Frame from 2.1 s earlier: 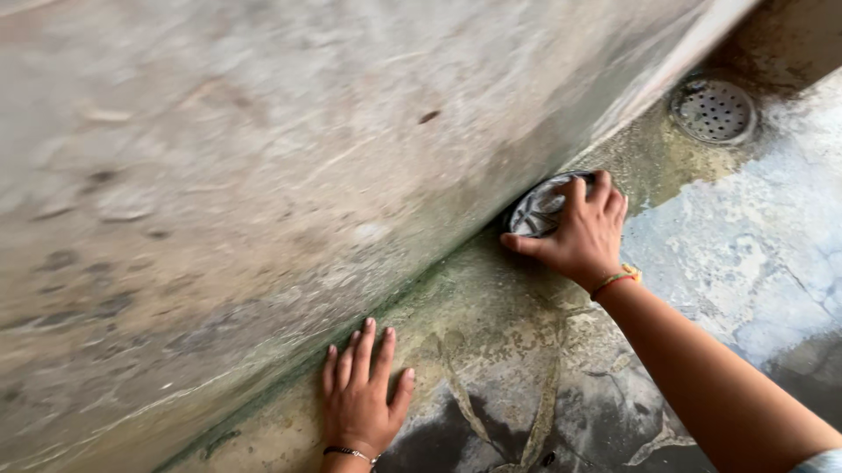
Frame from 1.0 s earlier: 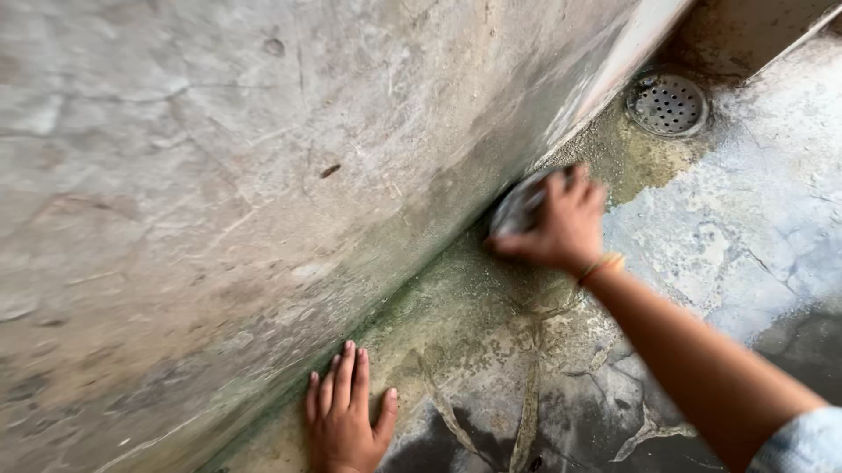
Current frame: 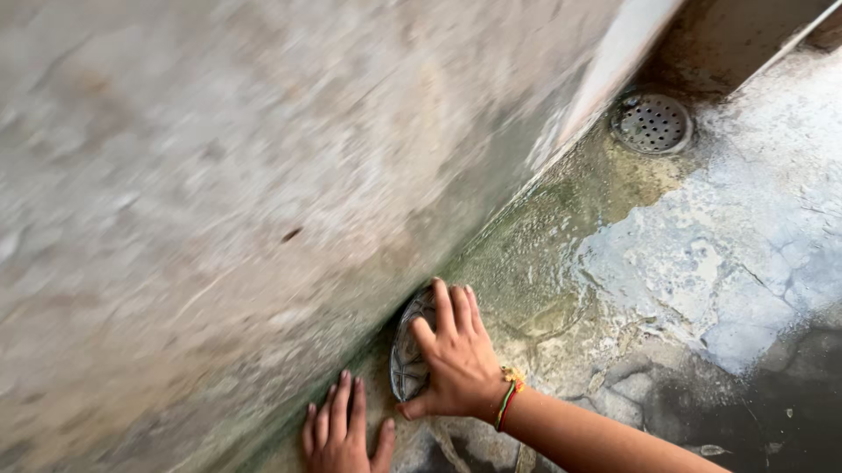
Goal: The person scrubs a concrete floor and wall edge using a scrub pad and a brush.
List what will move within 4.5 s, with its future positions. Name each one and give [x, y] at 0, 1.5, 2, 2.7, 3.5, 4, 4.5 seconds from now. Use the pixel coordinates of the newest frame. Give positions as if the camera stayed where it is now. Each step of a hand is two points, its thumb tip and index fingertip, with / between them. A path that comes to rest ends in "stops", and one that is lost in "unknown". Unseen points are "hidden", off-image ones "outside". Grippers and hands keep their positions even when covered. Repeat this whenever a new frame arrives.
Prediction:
oval black scrub brush with pale bristles: [418, 339] [502, 245] [431, 324] [412, 349] [463, 288] [517, 233] [604, 148]
right hand: [417, 392]/[444, 308] [502, 271]/[521, 241] [420, 390]/[442, 304] [422, 397]/[432, 310] [457, 354]/[455, 260] [486, 270]/[547, 196] [557, 175]/[622, 131]

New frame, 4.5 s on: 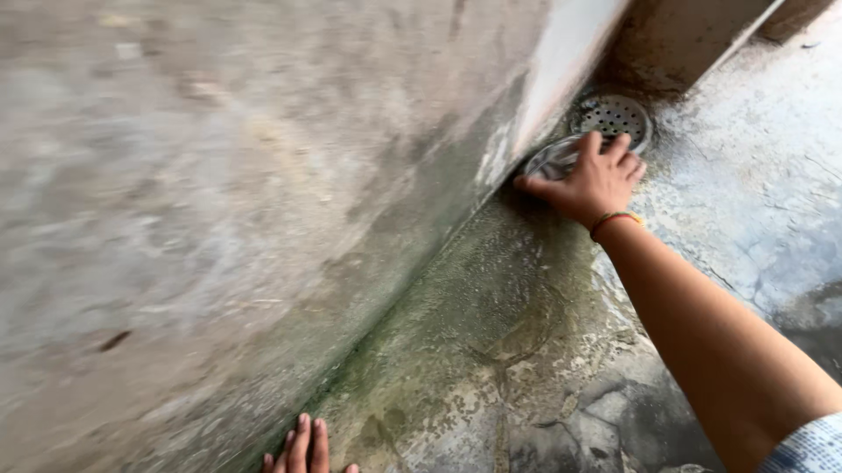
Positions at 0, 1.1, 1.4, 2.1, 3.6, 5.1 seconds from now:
oval black scrub brush with pale bristles: [563, 160] [377, 388] [422, 381] outside hidden [260, 428]
left hand: [352, 460]/[320, 423] [350, 462]/[316, 418] [353, 456]/[311, 407] outside unknown
right hand: [518, 190]/[581, 142] [371, 463]/[393, 355] [400, 436]/[422, 337] unknown

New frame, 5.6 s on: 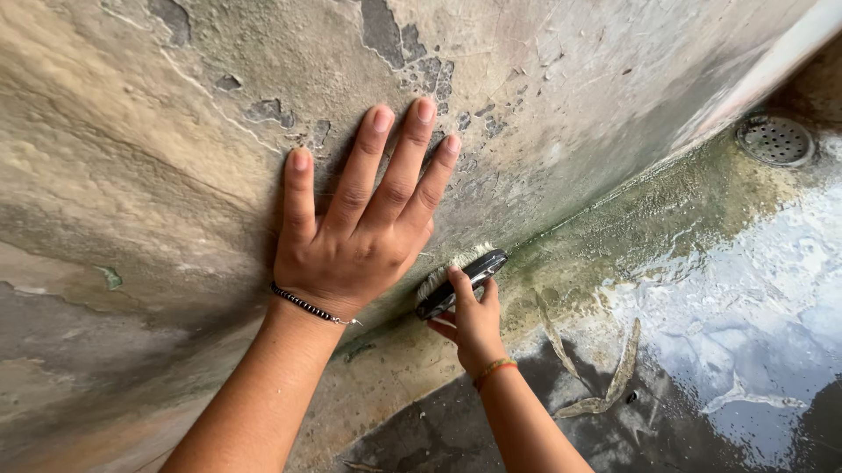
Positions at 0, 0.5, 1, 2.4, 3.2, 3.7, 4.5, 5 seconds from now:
oval black scrub brush with pale bristles: [459, 279] [451, 278] [446, 267] [447, 293] [481, 337] [526, 330] [519, 334] [518, 302]
left hand: [410, 200]/[446, 135] [414, 201]/[447, 145] [409, 200]/[447, 141] [397, 206]/[441, 149] [403, 204]/[451, 144] [489, 312]/[484, 281] [495, 329]/[488, 327] [447, 319]/[441, 298]
right hand: [454, 269]/[468, 272] [458, 271]/[447, 274] [440, 270]/[437, 266] [464, 271]/[436, 290] [493, 316]/[473, 331] [562, 315]/[516, 328] [557, 324]/[519, 329] [527, 302]/[520, 296]

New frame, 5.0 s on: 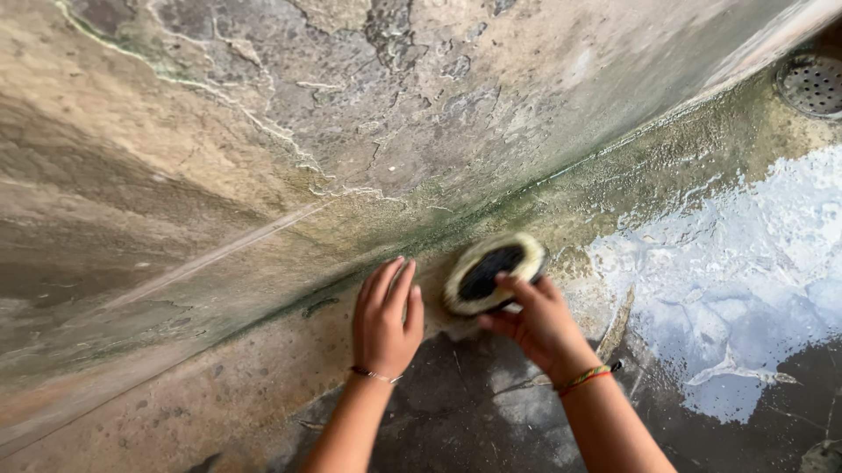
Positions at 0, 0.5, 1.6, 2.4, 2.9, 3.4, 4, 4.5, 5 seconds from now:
oval black scrub brush with pale bristles: [495, 273] [508, 215] [471, 228] [499, 215] [504, 224] [505, 226] [476, 228] [531, 199] [495, 225]
left hand: [415, 284]/[411, 261] [409, 321]/[397, 281] [407, 325]/[396, 284] [402, 330]/[392, 288] [408, 336]/[397, 294] [407, 338]/[396, 296] [404, 333]/[394, 291] [404, 329]/[395, 288] [422, 307]/[399, 267]
right hand: [503, 273]/[497, 266] [496, 197]/[531, 205] [451, 225]/[523, 195] [478, 213]/[555, 188] [509, 253]/[559, 199] [502, 260]/[544, 181] [454, 256]/[525, 186] [545, 209]/[573, 174] [519, 231]/[540, 197]

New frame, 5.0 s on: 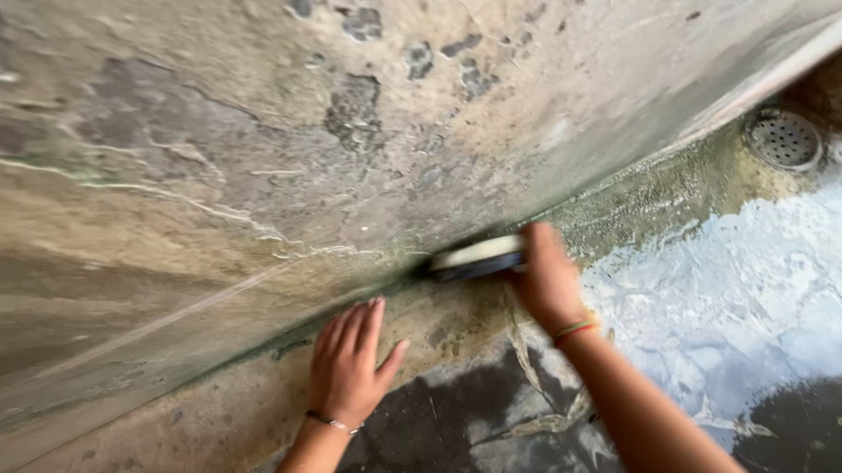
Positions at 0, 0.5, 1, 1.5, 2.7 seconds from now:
oval black scrub brush with pale bristles: [480, 259] [515, 268] [507, 265] [531, 235] [522, 243]
left hand: [402, 343]/[379, 301] [489, 293]/[479, 281] [471, 283]/[472, 281] [408, 319]/[402, 296] [366, 363]/[354, 324]
right hand: [504, 266]/[526, 233] [498, 313]/[561, 230] [472, 310]/[536, 228] [482, 260]/[573, 219] [482, 247]/[574, 218]

